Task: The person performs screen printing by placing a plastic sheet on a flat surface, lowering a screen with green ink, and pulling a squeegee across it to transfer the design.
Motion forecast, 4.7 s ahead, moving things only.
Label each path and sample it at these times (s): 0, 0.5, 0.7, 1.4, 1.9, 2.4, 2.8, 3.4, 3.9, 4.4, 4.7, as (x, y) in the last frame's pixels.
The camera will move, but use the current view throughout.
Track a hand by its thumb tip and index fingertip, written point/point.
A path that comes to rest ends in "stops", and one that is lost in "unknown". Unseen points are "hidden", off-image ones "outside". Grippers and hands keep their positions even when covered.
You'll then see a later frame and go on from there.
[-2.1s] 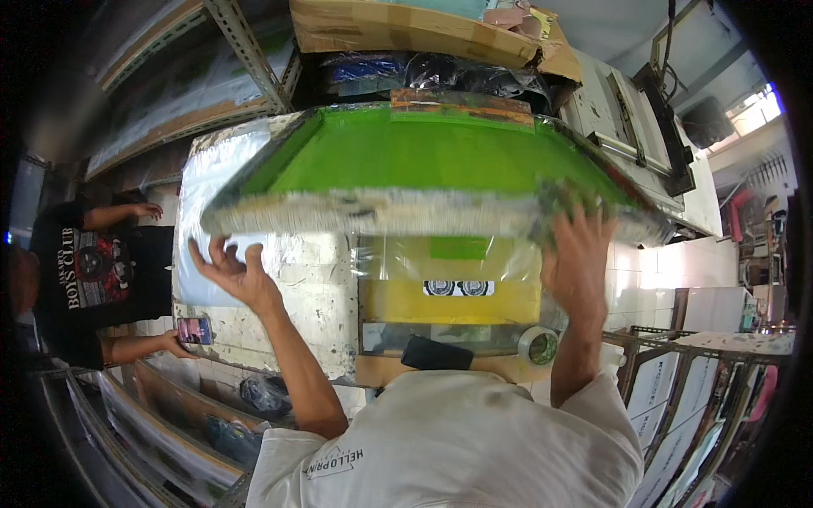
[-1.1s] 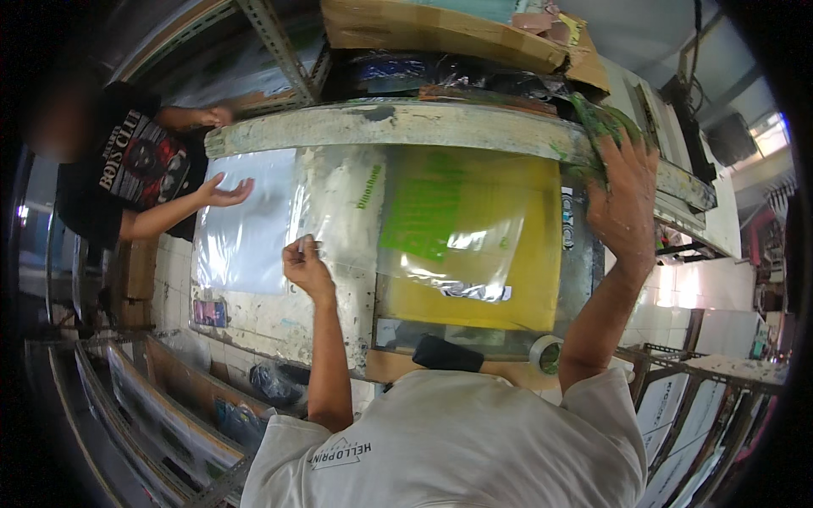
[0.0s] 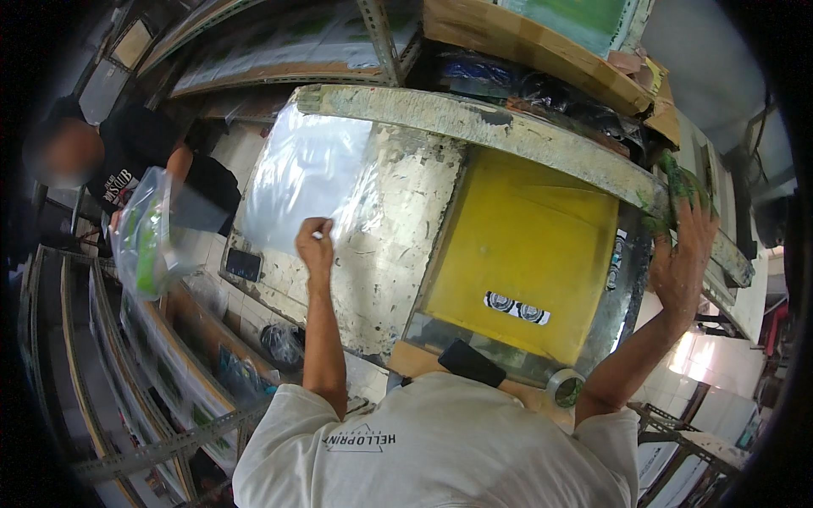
screen printing frame with green ink: (533, 132) (539, 146) (540, 151) (548, 149) (546, 146) (546, 144) (532, 174) (511, 218) (505, 216) (511, 219) (514, 212)
wooden squeegee: (584, 131) (584, 131) (584, 131) (584, 131) (584, 131) (584, 131) (584, 131) (562, 144) (558, 151) (539, 286) (535, 294)
clear plastic sheet: (318, 178) (445, 215) (492, 224) (532, 240) (532, 239) (532, 238) (531, 264) stops
left hand: (329, 223)/(327, 223) (448, 264)/(448, 231) (501, 266)/(507, 232) (534, 294)/(546, 261) (529, 296)/(543, 260) (518, 291)/(530, 238) (430, 241)/(394, 211) (383, 285)/(355, 263) (390, 283)/(352, 260) (387, 284)/(353, 260) (395, 282)/(354, 256)
right hand: (669, 230)/(678, 188) (664, 228)/(676, 187) (662, 231)/(676, 185) (658, 221)/(673, 178) (657, 220)/(675, 178) (660, 220)/(677, 181) (629, 290)/(639, 255) (569, 188)/(576, 157) (563, 158)/(557, 136) (545, 299)/(542, 287) (546, 309)/(545, 288)

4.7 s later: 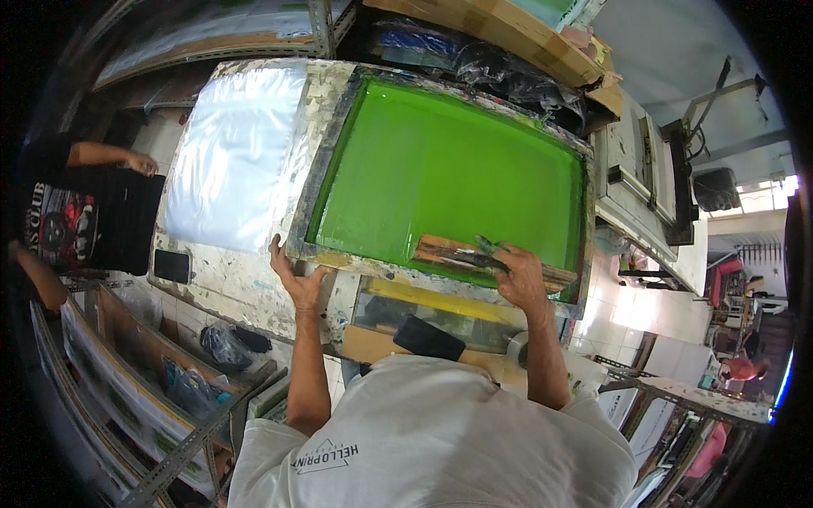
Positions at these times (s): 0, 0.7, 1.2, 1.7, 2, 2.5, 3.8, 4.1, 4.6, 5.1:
screen printing frame with green ink: (451, 180) (444, 191) (448, 193) (478, 168) (485, 121) (491, 108) (472, 100) (469, 98) (483, 113) (487, 115)
wooden squeegee: (493, 263) (497, 156) (505, 115) (565, 105) stops
clear plastic sheet: (488, 232) (488, 232) (488, 232) (488, 232) (488, 232) (505, 201) (111, 197) (111, 197) (111, 197) hidden
clear plastic sheet: hidden hidden hidden hidden hidden hidden (237, 163) (252, 166) (401, 197) (471, 204)
left hand: (334, 263)/(287, 241) (326, 270)/(290, 248) (317, 271)/(284, 252) (283, 203)/(230, 186) (346, 195)/(318, 173) (390, 218)/(387, 220) (250, 233)/(247, 233) (305, 206)/(300, 197) (420, 237)/(420, 201) (479, 246)/(488, 213)
right hand: (498, 276)/(494, 255) (489, 173)/(497, 142) (495, 128)/(503, 91) (551, 279)/(559, 239) (615, 197)/(636, 156) (623, 179)/(645, 147) (631, 187)/(647, 152) (630, 186)/(646, 152) (623, 187)/(645, 152) (623, 184)/(643, 145)

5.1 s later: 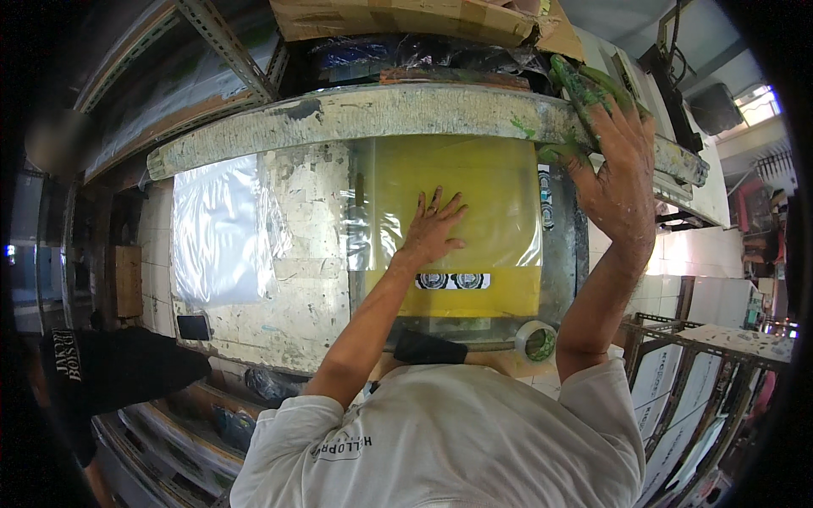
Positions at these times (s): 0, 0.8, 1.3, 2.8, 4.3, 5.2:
screen printing frame with green ink: (434, 108) (420, 166) (420, 196) (420, 191) (418, 133) (409, 107)
wooden squeegee: (455, 79) (455, 79) (454, 102) (460, 233) (445, 82) (445, 82)
clear plastic sheet: (445, 203) hidden hidden hidden (434, 221) (280, 218)
left hand: (464, 244)/(465, 207) (260, 264)/(225, 242) (325, 299)/(279, 289) (327, 299)/(276, 288) (333, 243)/(311, 239) (224, 266)/(226, 269)
right hand: (568, 146)/(576, 89) (531, 275)/(540, 227) (463, 115)/(453, 84) (471, 252)/(465, 219) (572, 181)/(568, 126) (589, 154)/(589, 101)

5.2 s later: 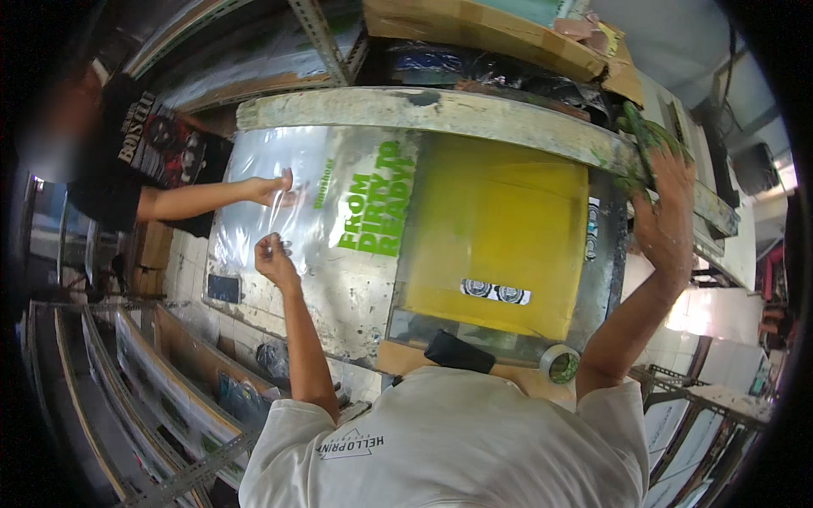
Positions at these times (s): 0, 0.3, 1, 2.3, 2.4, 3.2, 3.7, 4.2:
screen printing frame with green ink: (498, 119) (489, 118) (486, 111) (508, 134) (506, 133) (493, 158) stops
clear plastic sheet: (349, 197) (269, 205) (95, 301) hidden hidden hidden hidden hidden
clear plastic sheet: hidden hidden (285, 202) (497, 224) (496, 223) (494, 239) stops
left hand: (275, 235)/(276, 237) (259, 257)/(247, 259) (336, 225)/(332, 220) (521, 259)/(527, 221) (521, 258)/(528, 220) (497, 320)/(503, 284) (499, 318)/(502, 283) (495, 310)/(495, 281)
right hand: (642, 190)/(648, 143) (645, 189)/(653, 145) (648, 186)/(656, 146) (628, 191)/(637, 145) (627, 191)/(636, 147) (614, 242)/(625, 201) (610, 240)/(625, 197) (613, 239)/(626, 195)

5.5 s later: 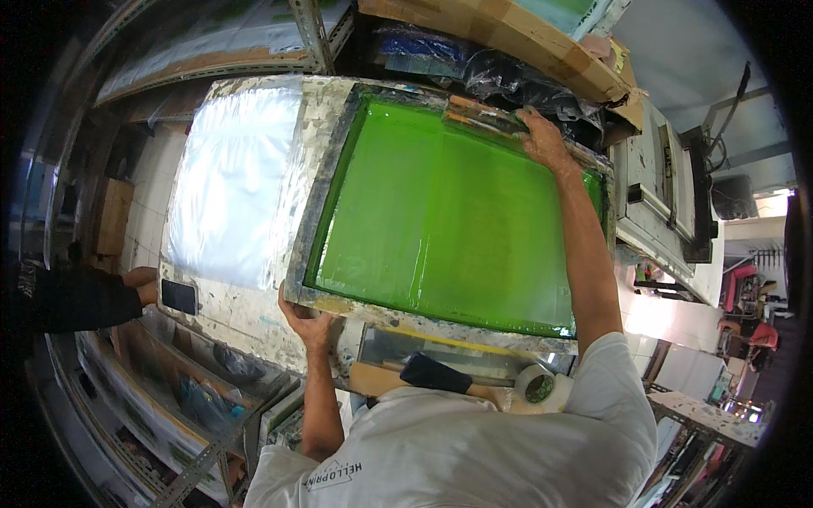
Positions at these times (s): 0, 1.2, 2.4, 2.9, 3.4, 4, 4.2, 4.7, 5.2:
screen printing frame with green ink: (455, 213) (464, 212) (491, 209) (542, 172) (529, 158) (494, 131) (497, 130) (494, 125) (516, 147)
wooden squeegee: (516, 131) (498, 292) (547, 127) stops
clear plastic sheet: hidden hidden hidden (486, 234) (489, 235) (253, 199) (168, 209) stops
clear plastic sheet: hidden hidden hidden hidden hidden hidden (236, 197) (238, 201) (417, 222)
left hand: (335, 302)/(286, 282) (338, 301)/(294, 280) (309, 270)/(245, 256) (390, 271)/(363, 253) (371, 239)/(368, 240) (232, 275)/(211, 278) (277, 254)/(268, 247) (294, 221)/(290, 218) (434, 265)/(431, 223)
right hand: (525, 140)/(519, 114) (493, 301)/(494, 266) (550, 345)/(563, 303) (634, 265)/(659, 220) (640, 254)/(667, 213) (644, 255)/(667, 217) (647, 255)/(670, 217) (653, 250)/(676, 210) (651, 253)/(674, 208)

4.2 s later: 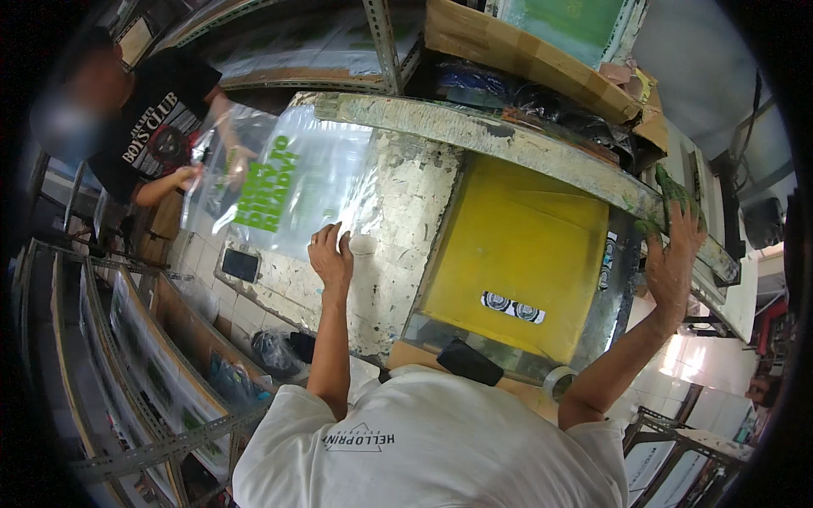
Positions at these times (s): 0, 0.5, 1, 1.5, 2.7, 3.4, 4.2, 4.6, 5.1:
screen printing frame with green ink: (531, 142) (527, 138) (536, 152) (550, 154) (529, 169) (504, 220) stops
wooden squeegee: (570, 139) (570, 139) (570, 139) (570, 139) (570, 139) (555, 149) (543, 246) (535, 290) (541, 231)
clear plastic sheet: (318, 180) (317, 186) (467, 225) (524, 239) (523, 251) hidden hidden hidden hidden
left hand: (343, 236)/(337, 228) (362, 211)/(358, 209) (479, 264)/(479, 227) (528, 278)/(536, 242) (497, 268)/(479, 220) (396, 289)/(353, 257) (398, 289)/(354, 259) (400, 289)/(344, 254) (399, 293)/(347, 256)
right hand: (655, 233)/(670, 197) (659, 227)/(673, 188) (654, 226)/(669, 185) (649, 220)/(666, 183) (629, 258)/(649, 222) (561, 184)/(568, 157) (548, 260)/(542, 244) (540, 306)/(537, 281) (540, 250)/(544, 219)

